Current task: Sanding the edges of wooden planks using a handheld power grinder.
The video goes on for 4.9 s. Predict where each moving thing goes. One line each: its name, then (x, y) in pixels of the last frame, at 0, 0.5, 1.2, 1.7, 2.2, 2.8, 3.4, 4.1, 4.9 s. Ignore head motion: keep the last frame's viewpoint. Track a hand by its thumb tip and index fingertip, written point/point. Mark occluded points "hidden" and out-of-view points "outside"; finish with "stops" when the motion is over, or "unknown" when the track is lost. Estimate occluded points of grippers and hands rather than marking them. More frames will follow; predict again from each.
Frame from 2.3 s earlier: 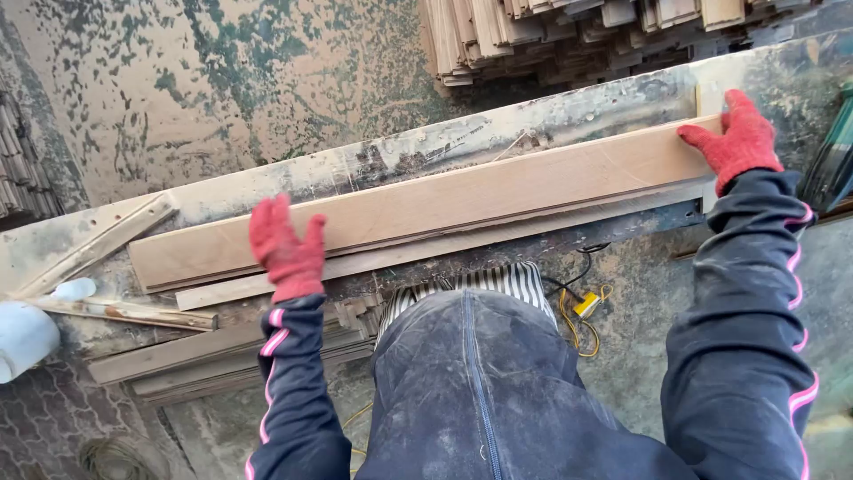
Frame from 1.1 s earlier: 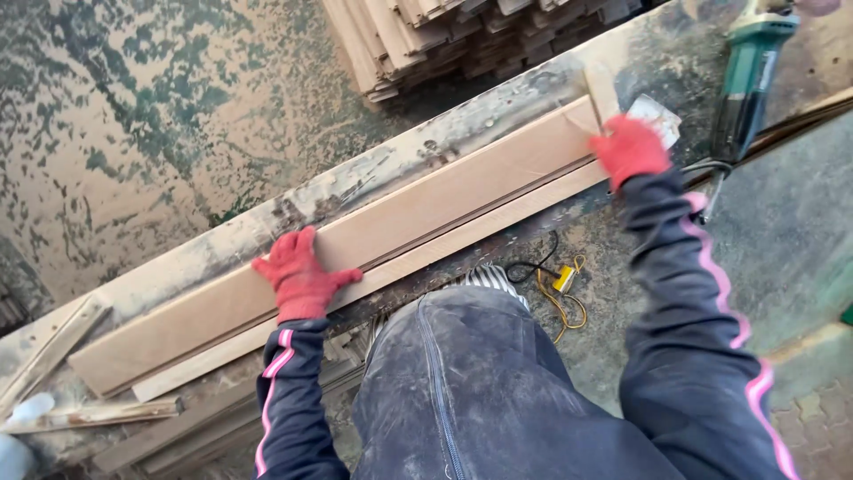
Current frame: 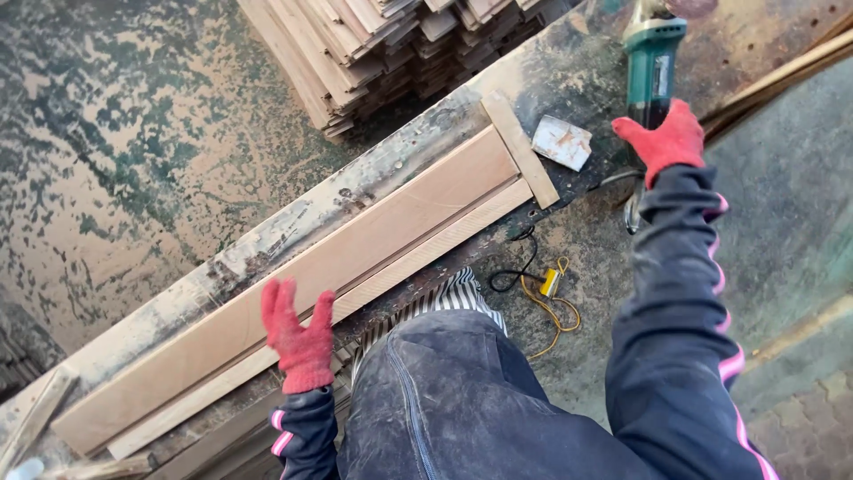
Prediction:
teal corded angle grinder: (653, 67) (575, 227) (338, 267) (273, 364) (349, 305) (411, 429) outside (311, 433) (226, 364)
thin wood splinter: hidden hidden (660, 422) hidden hidden hidden hidden hidden (543, 241)
left hand: (332, 294)/(292, 281) (429, 292)/(418, 249) (319, 339)/(345, 279) (271, 463)/(278, 370) outside/(361, 379) (449, 468)/(459, 372) (433, 362)/(448, 316) (345, 341)/(363, 320) (215, 463)/(210, 396)
right hand: (620, 126)/(657, 115) (592, 219)/(607, 204) (526, 414)/(576, 386) (520, 410)/(511, 403) outside/(485, 479) (429, 455)/(425, 369) (428, 443)/(449, 384) (377, 425)/(389, 358) (588, 260)/(584, 237)

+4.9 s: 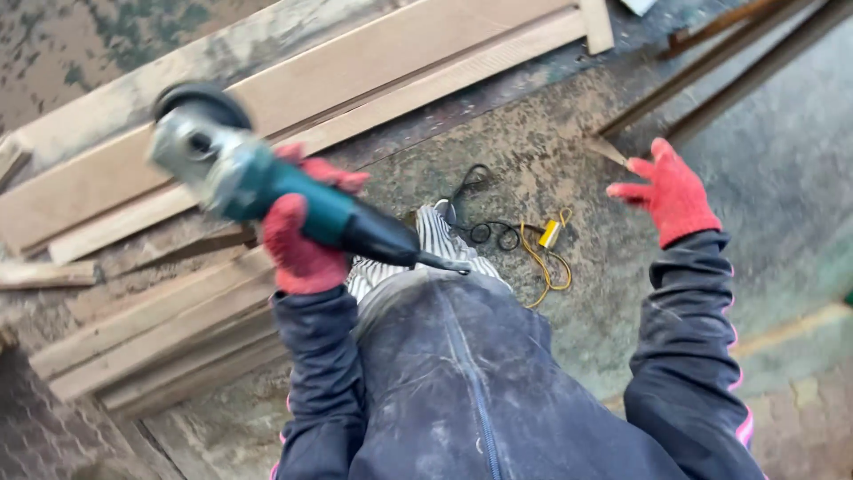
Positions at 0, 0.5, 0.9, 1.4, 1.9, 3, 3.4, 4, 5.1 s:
teal corded angle grinder: (273, 193) (231, 196) (228, 212) (336, 260) (363, 266) (308, 226) (238, 229) (236, 217) (129, 265)
thin wood splinter: (608, 151) (560, 149) (511, 148) (417, 230) hidden hidden hidden hidden hidden
left hand: (297, 206)/(296, 147) (233, 202)/(252, 157) (226, 221)/(251, 174) (344, 278)/(378, 231) (373, 285)/(400, 237) (309, 222)/(312, 202) (258, 241)/(261, 228) (252, 235)/(258, 218) (144, 269)/(164, 258)
right hand: (665, 154)/(654, 145) (574, 179)/(625, 134) (547, 183)/(582, 137) (465, 246)/(458, 168) (787, 178)/(812, 188) (353, 308)/(362, 250) (285, 295)/(299, 256) (274, 283)/(293, 252) (174, 319)/(188, 288)

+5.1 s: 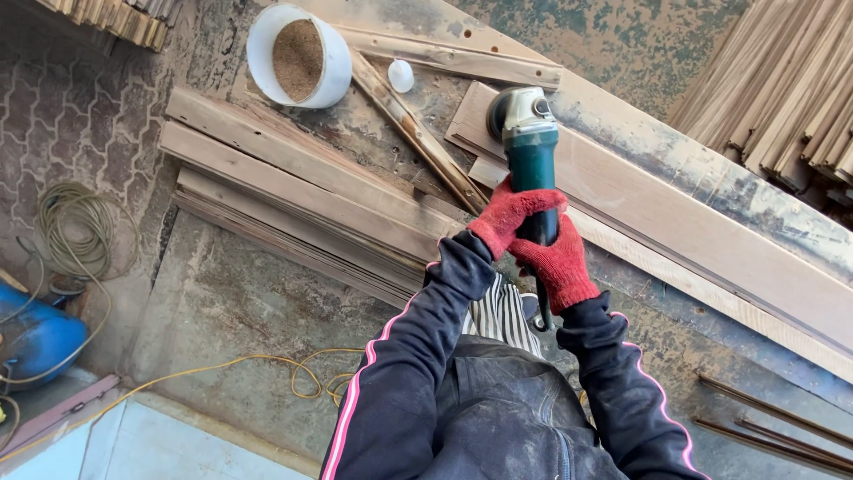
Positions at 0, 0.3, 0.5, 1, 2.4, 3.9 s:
teal corded angle grinder: (532, 160) (500, 144) (505, 146) (594, 191) (558, 191) (659, 260)
left hand: (564, 198)/(543, 181) (538, 174)/(519, 160) (541, 178)/(523, 164) (626, 232)/(602, 211) (588, 232)/(567, 211) (678, 308)/(657, 278)
right hand: (506, 240)/(535, 229) (482, 228)/(512, 213) (484, 232)/(514, 218) (557, 268)/(584, 261) (525, 270)/(554, 257) (601, 322)/(627, 321)

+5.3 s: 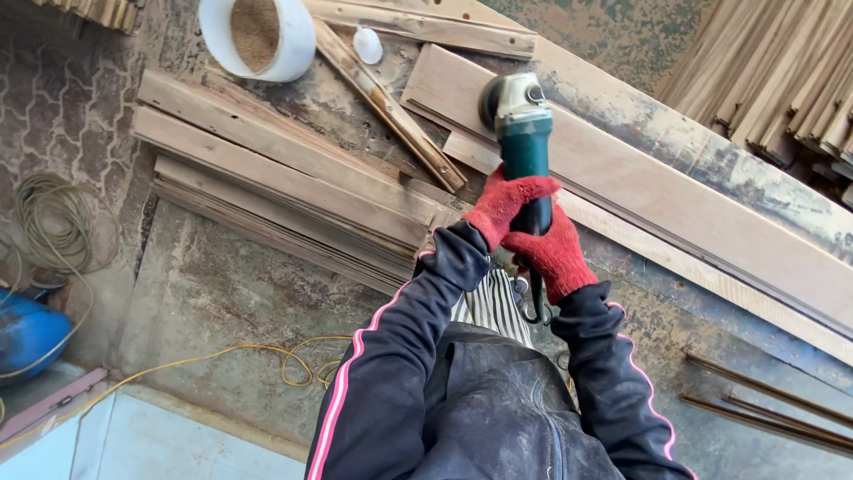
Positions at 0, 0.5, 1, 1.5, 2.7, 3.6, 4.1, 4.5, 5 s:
teal corded angle grinder: (525, 149) (567, 178) (551, 162) (509, 146) (497, 127) (602, 207) (452, 136) (512, 175) (470, 152)
left hand: (557, 185)/(535, 169) (596, 219)/(576, 198) (585, 198)/(565, 183) (545, 180)/(525, 165) (532, 162)/(514, 148) (626, 253)/(606, 226) (493, 163)/(475, 152) (545, 209)/(529, 193) (505, 180)/(490, 169)
right hand: (498, 239)/(526, 222) (526, 259)/(554, 252) (518, 252)/(548, 241) (490, 240)/(516, 223) (473, 223)/(500, 205) (555, 284)/(578, 280) (446, 232)/(468, 210) (492, 268)/(515, 252) (455, 249)/(478, 228)

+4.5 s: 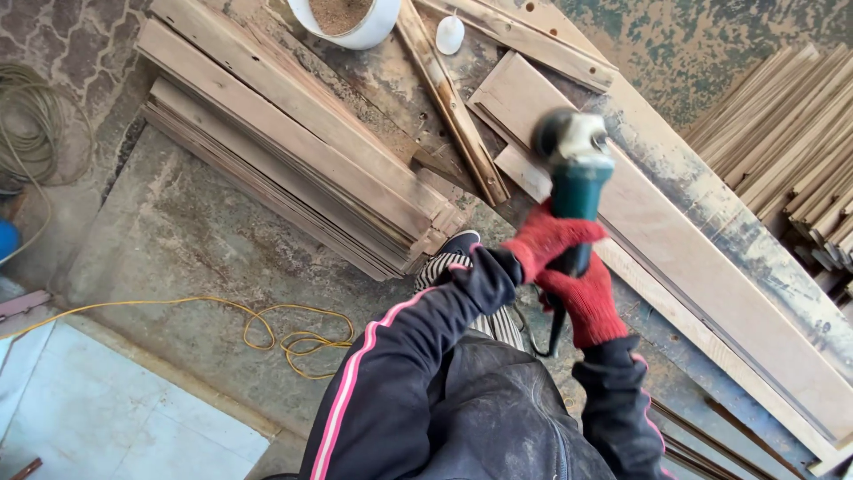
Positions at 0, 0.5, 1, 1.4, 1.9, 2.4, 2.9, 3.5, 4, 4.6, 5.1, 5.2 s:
teal corded angle grinder: (576, 189) (542, 156) (573, 178) (613, 221) (524, 103) (634, 230) (631, 234) (683, 289) (654, 269) (674, 286) (702, 329) (690, 308)
left hand: (603, 229)/(583, 210) (569, 192)/(551, 177) (604, 212)/(581, 195) (632, 263)/(612, 236) (557, 137)/(533, 126) (650, 274)/(628, 249) (638, 282)/(621, 255) (682, 339)/(664, 308) (658, 318)/(640, 287) (685, 333)/(667, 299) (714, 376)/(686, 335) (707, 360)/(680, 320)
right hand: (533, 274)/(556, 264) (505, 248)/(528, 232) (534, 262)/(558, 253) (557, 292)/(580, 290) (500, 200)/(523, 185) (572, 294)/(594, 294) (567, 295)/(587, 293) (603, 329)/(619, 328) (583, 318)/(597, 314) (614, 342)/(628, 342) (630, 362)/(641, 367) (623, 355)/(636, 360)

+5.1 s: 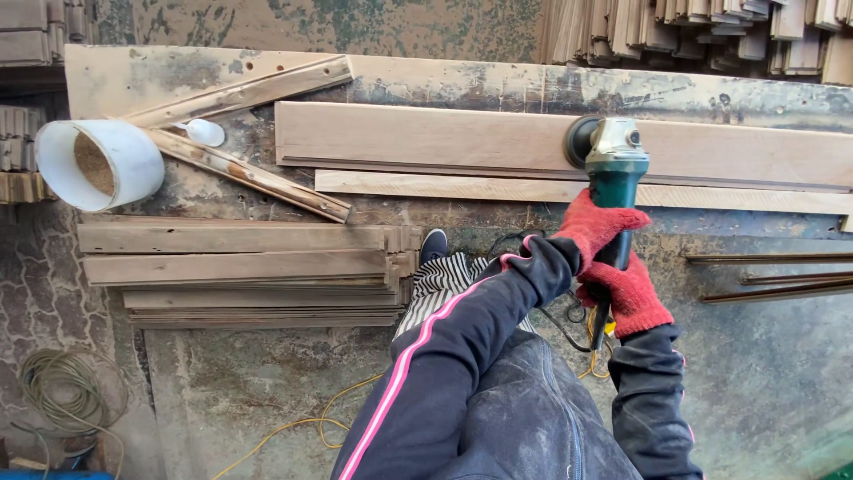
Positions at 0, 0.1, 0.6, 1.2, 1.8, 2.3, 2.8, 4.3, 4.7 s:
teal corded angle grinder: (613, 187) (587, 178) (474, 170) (595, 191) (584, 184) (560, 187) (615, 195) (410, 160) (589, 177)
left hand: (648, 223)/(613, 200) (626, 215)/(593, 192) (519, 190)/(495, 182) (629, 226)/(598, 203) (622, 217)/(593, 197) (603, 218)/(569, 199) (652, 236)/(616, 210) (453, 165)/(433, 165) (626, 212)/(594, 189)
right hand: (574, 266)/(595, 260) (564, 264)/(584, 257) (478, 260)/(498, 239) (564, 268)/(585, 251) (563, 264)/(581, 244) (546, 267)/(564, 251) (575, 271)/(592, 261) (426, 250)/(440, 218) (561, 260)/(578, 249)

